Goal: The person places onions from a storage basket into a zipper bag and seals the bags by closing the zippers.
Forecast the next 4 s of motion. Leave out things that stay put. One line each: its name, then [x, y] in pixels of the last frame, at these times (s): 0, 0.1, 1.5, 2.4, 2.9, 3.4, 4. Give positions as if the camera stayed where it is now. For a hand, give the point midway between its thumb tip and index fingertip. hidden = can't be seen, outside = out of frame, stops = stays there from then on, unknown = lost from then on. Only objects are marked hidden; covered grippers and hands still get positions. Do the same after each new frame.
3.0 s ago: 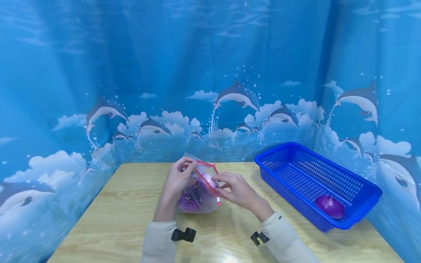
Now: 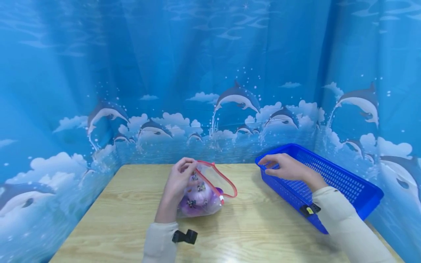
dark purple onion: hidden hidden [329, 209] [325, 205] [316, 194] [304, 185] [294, 175]
right hand: [261, 169] [267, 169] [322, 201] [318, 202] [313, 193] [303, 183] [291, 176]

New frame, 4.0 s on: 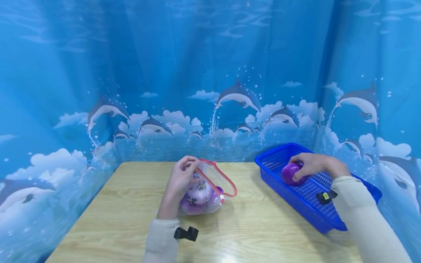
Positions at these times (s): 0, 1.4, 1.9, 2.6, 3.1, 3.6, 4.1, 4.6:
clear zipper bag with red seal: [203, 190] [202, 189] [203, 190] [203, 190] [203, 191] [203, 191] [197, 193] [189, 191]
dark purple onion: [294, 174] [246, 174] [234, 171] [223, 171] [217, 172] [216, 175] [211, 176] [209, 175]
right hand: [290, 175] [242, 175] [229, 169] [217, 172] [214, 171] [216, 174] [212, 177] [209, 177]

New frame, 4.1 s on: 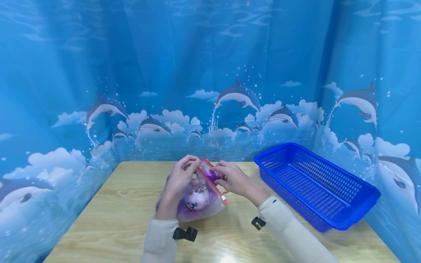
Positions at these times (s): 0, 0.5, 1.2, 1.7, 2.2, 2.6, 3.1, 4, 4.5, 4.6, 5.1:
clear zipper bag with red seal: [196, 193] [188, 191] [199, 195] [204, 194] [209, 193] [219, 184] [224, 170] [211, 177] [218, 174] [217, 176] [218, 179]
dark purple onion: [210, 175] [209, 175] [212, 181] [218, 184] [223, 184] [228, 179] [228, 166] [220, 157] [238, 176] [241, 178] [239, 183]
pale lilac onion: [197, 197] [196, 196] [196, 198] [197, 199] [201, 198] [206, 189] [212, 171] [207, 174] [211, 176] [213, 173] [215, 176]
left hand: [200, 162] [202, 162] [198, 161] [199, 161] [199, 156] [196, 156] [206, 173] [171, 148] [176, 149] [174, 149] [179, 150]
right hand: [211, 177] [208, 177] [213, 173] [219, 163] [216, 165] [228, 153] [244, 144] [244, 147] [245, 137] [248, 136] [247, 142]

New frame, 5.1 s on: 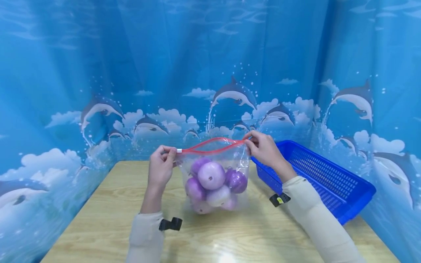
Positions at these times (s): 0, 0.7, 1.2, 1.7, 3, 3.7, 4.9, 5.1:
clear zipper bag with red seal: [214, 178] [216, 180] [217, 181] [213, 180] [204, 181] [205, 180] [212, 184] [212, 185]
dark purple onion: [236, 181] [237, 182] [237, 184] [238, 188] [227, 187] [226, 185] [230, 183] [230, 183]
pale lilac onion: [212, 175] [216, 177] [222, 177] [227, 175] [216, 173] [216, 169] hidden hidden
left hand: [175, 149] [184, 150] [182, 153] [181, 151] [163, 154] [177, 160] [189, 168] [188, 170]
right hand: [243, 141] [189, 150] [193, 153] [202, 153] [237, 149] [238, 146] [235, 166] [233, 168]

